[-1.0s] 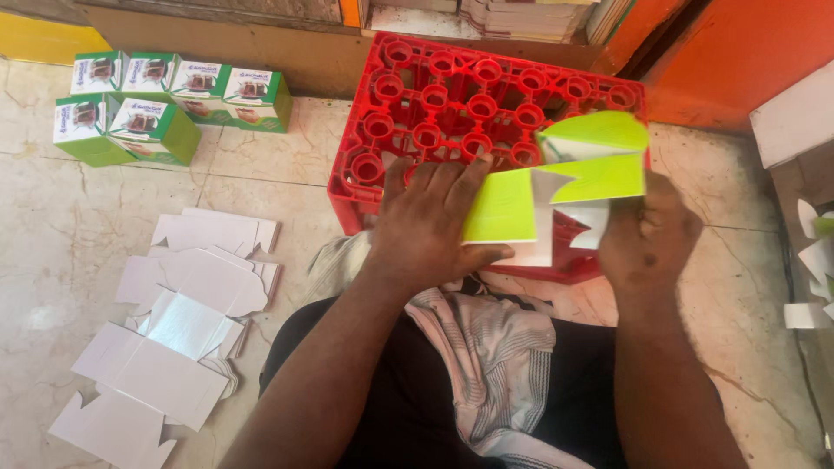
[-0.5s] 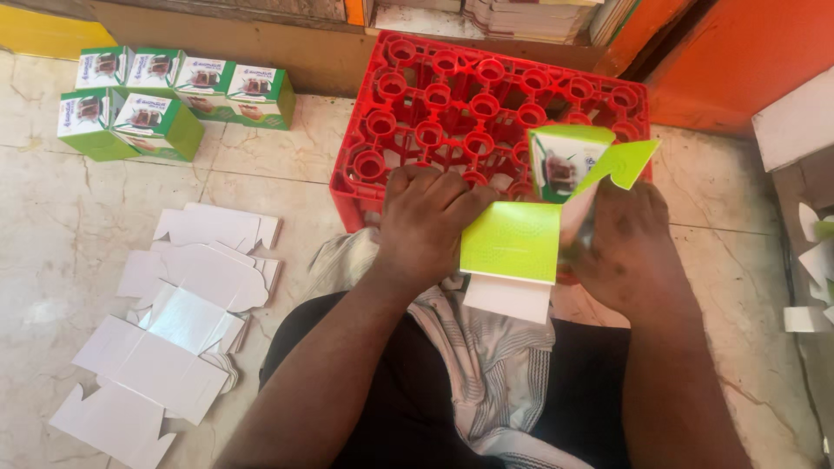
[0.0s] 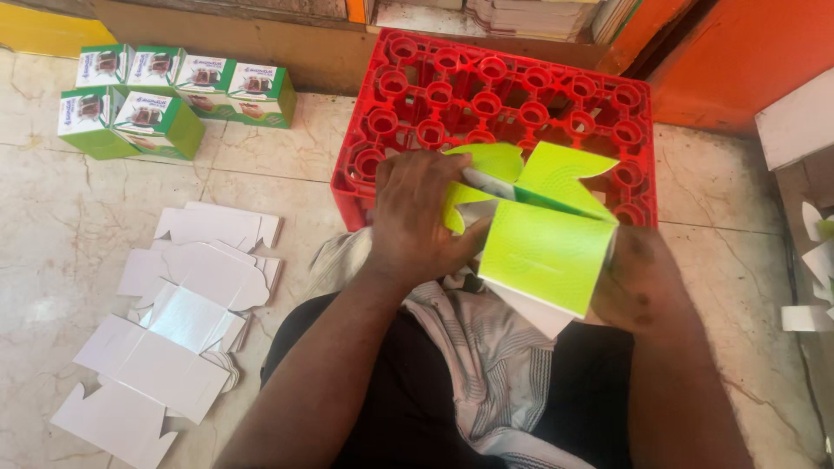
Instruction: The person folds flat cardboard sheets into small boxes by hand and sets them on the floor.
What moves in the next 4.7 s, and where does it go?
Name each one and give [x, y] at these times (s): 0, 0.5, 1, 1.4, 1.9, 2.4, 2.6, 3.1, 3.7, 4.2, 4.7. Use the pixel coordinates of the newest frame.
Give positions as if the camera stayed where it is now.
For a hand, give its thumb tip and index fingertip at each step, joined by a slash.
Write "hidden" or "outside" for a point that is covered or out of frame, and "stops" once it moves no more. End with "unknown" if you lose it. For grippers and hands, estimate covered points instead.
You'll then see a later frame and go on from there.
green and white cardboard box blank: [534, 228] [572, 198] [555, 182] [509, 192] [521, 164] [528, 156] [526, 164] [507, 170] [493, 170] [494, 175] [504, 177]
left hand: [498, 220]/[465, 158] [483, 195]/[477, 154] [500, 224]/[515, 205] [500, 228]/[509, 204] [488, 207]/[491, 186] [483, 186]/[456, 146] [471, 167]/[407, 110] [497, 193]/[465, 135] [524, 224]/[530, 193] [529, 238]/[534, 199] [525, 248]/[542, 199]
right hand: [567, 254]/[572, 235] [605, 213]/[599, 192] [563, 257]/[546, 223] [518, 248]/[520, 208] [538, 229]/[541, 226] [575, 211]/[571, 197] [551, 219]/[547, 194] [610, 190]/[600, 177] [588, 216]/[591, 215] [573, 228]/[580, 223] [556, 231]/[564, 224]

